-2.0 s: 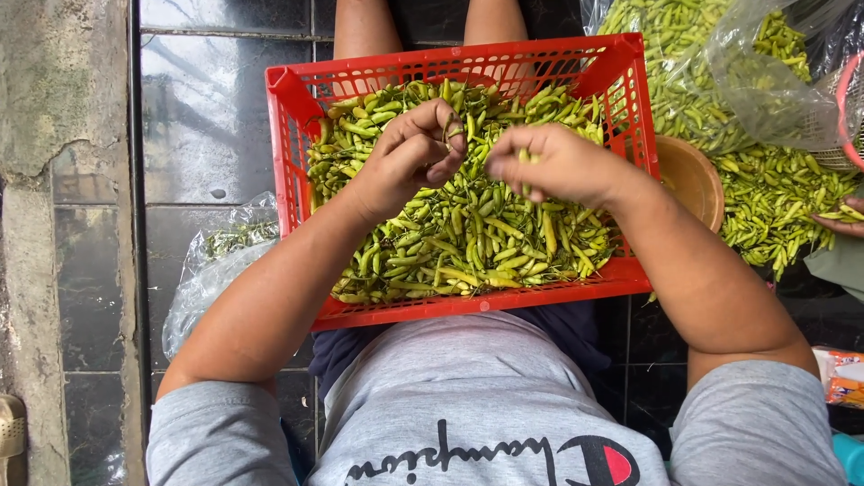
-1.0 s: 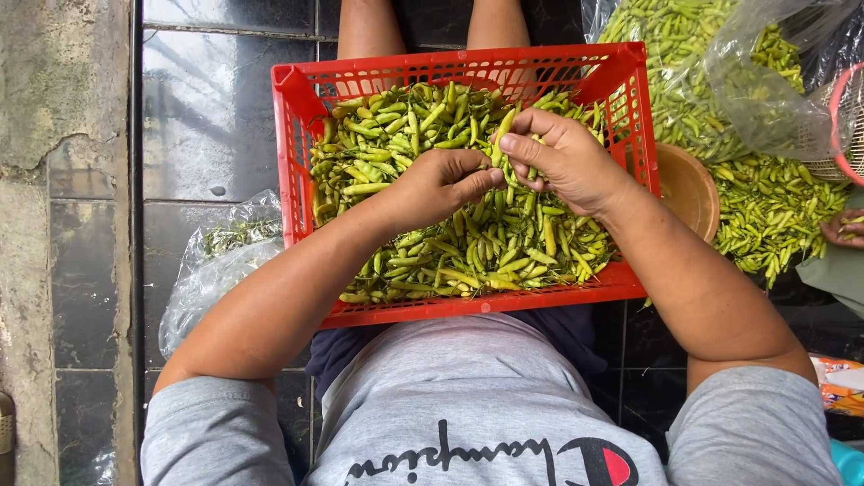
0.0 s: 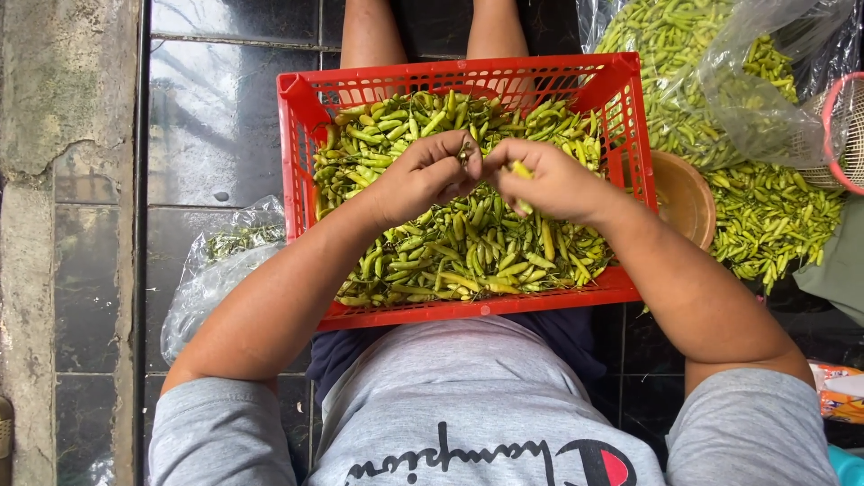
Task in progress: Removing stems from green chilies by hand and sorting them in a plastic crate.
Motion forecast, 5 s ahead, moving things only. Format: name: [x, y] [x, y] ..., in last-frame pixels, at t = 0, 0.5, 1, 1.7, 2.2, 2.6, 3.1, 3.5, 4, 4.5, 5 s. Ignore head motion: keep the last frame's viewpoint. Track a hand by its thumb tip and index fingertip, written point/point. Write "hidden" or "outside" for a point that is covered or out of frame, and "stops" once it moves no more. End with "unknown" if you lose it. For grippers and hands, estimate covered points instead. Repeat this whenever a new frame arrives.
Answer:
handful of green chilies: [521, 181] [516, 191] [523, 162] [540, 162] [499, 211] [498, 205] [513, 173] [530, 144] [536, 155] [542, 161] [529, 166]
left hand: [462, 171]/[475, 174] [466, 183]/[472, 182] [475, 150]/[477, 170] [450, 131]/[463, 135] [456, 141]/[465, 145] [459, 138]/[464, 150] [454, 152]/[466, 159] [484, 160]/[480, 164] [487, 166]/[485, 161] [445, 146]/[457, 139] [461, 191]/[451, 189]
right hand: [497, 174]/[487, 178] [493, 195]/[490, 194] [491, 171]/[496, 152] [529, 134]/[510, 141] [490, 200]/[485, 208] [486, 203]/[485, 203] [483, 176]/[478, 177] [497, 146]/[492, 134] [504, 148]/[498, 142] [526, 136]/[513, 133] [494, 149]/[491, 164]

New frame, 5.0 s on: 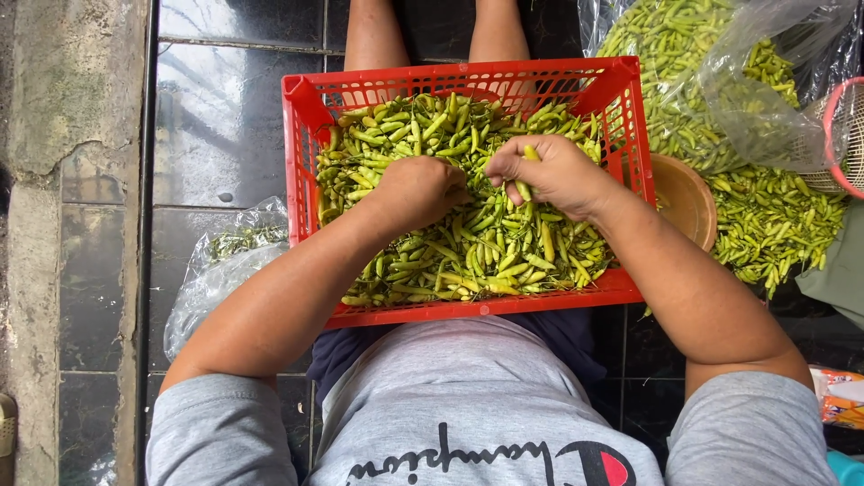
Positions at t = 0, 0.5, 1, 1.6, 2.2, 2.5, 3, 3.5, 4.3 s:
handful of green chilies: [528, 171] [524, 165] [531, 165] [536, 176] [533, 164] [524, 166] [529, 158] [681, 125] hidden
left hand: [461, 197]/[452, 195] [476, 169]/[472, 177] [483, 176]/[480, 176] [487, 226]/[470, 210] [493, 209]/[487, 192] [479, 149]/[480, 157] [463, 150]/[471, 160] [458, 154]/[470, 163] [451, 129]/[462, 138]
right hand: [494, 155]/[491, 170] [487, 166]/[485, 157] [504, 144]/[501, 159] [513, 151]/[503, 152] [501, 154]/[503, 154] [508, 141]/[506, 135] [516, 129]/[517, 121] [653, 117]/[654, 108] [736, 133]/[746, 116]

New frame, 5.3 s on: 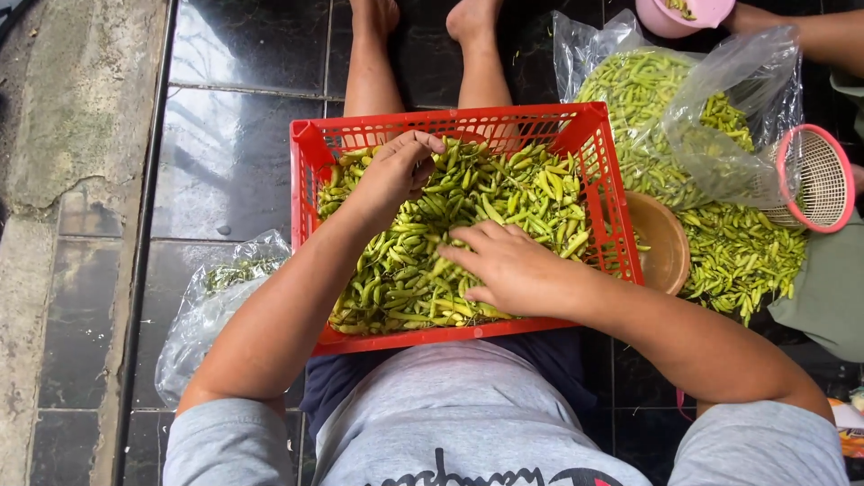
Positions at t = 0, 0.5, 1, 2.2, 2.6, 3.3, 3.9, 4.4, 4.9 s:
left hand: [426, 148]/[442, 147] [433, 135]/[448, 164] [472, 198]/[460, 201] [446, 174]/[448, 185] [469, 213]/[451, 214] [464, 188]/[461, 191] [438, 176]/[446, 171] [475, 213]/[451, 223] [454, 221]/[440, 224]
right hand: [470, 290]/[445, 251] [452, 231]/[448, 214] [473, 211]/[470, 201] [468, 230]/[467, 227] [475, 209]/[475, 206] [483, 196]/[479, 185] [492, 219]/[480, 210] [482, 212]/[477, 213] [488, 218]/[482, 208]

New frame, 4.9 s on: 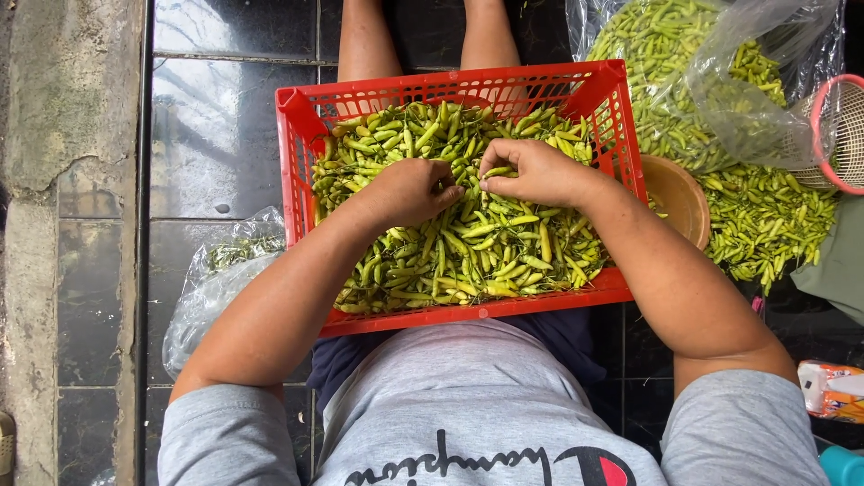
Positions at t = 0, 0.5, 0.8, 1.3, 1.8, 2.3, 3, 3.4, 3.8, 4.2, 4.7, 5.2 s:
small bunch of green chilies: [497, 173] [493, 174] [486, 157] [492, 154] [494, 145] [498, 155] [500, 160] [498, 154] [499, 148] [496, 147] [523, 134] [509, 148]
left hand: [457, 192]/[443, 195] [453, 182]/[447, 183] [479, 168]/[475, 186] [475, 172]/[476, 174] [475, 156]/[480, 163] [442, 136]/[459, 142] [476, 174]/[468, 164] [467, 151]/[458, 159] [461, 136]/[454, 148] [457, 133]/[452, 145] [436, 127]/[442, 131] [435, 141]/[450, 136]
right hand: [493, 189]/[487, 177] [481, 187]/[472, 182] [486, 160]/[480, 157] [495, 150]/[488, 144] [504, 142]/[498, 133] [485, 163]/[480, 161] [479, 179]/[476, 171] [466, 182]/[473, 144] [479, 158]/[481, 142] [479, 153]/[481, 138] [535, 107]/[522, 107] [467, 220]/[471, 214]

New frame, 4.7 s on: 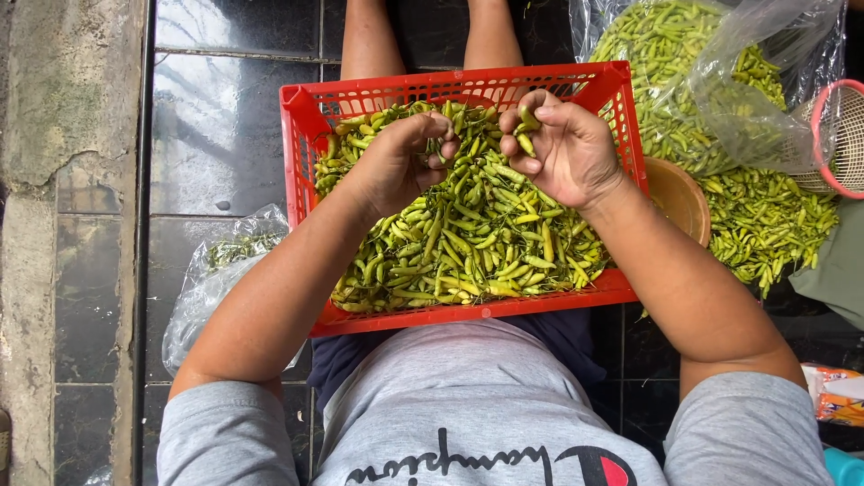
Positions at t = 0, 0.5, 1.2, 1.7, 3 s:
small bunch of green chilies: [527, 132] [512, 146] [494, 164] [504, 155] [509, 174]
left hand: [441, 124]/[446, 129] [439, 139]/[454, 134] [473, 161]/[472, 184] [484, 160]/[487, 181] [483, 166]/[475, 161]
right hand: [539, 106]/[526, 106] [469, 219]/[474, 212] [480, 156]/[477, 152] [503, 130]/[497, 137] [493, 162]/[486, 173]

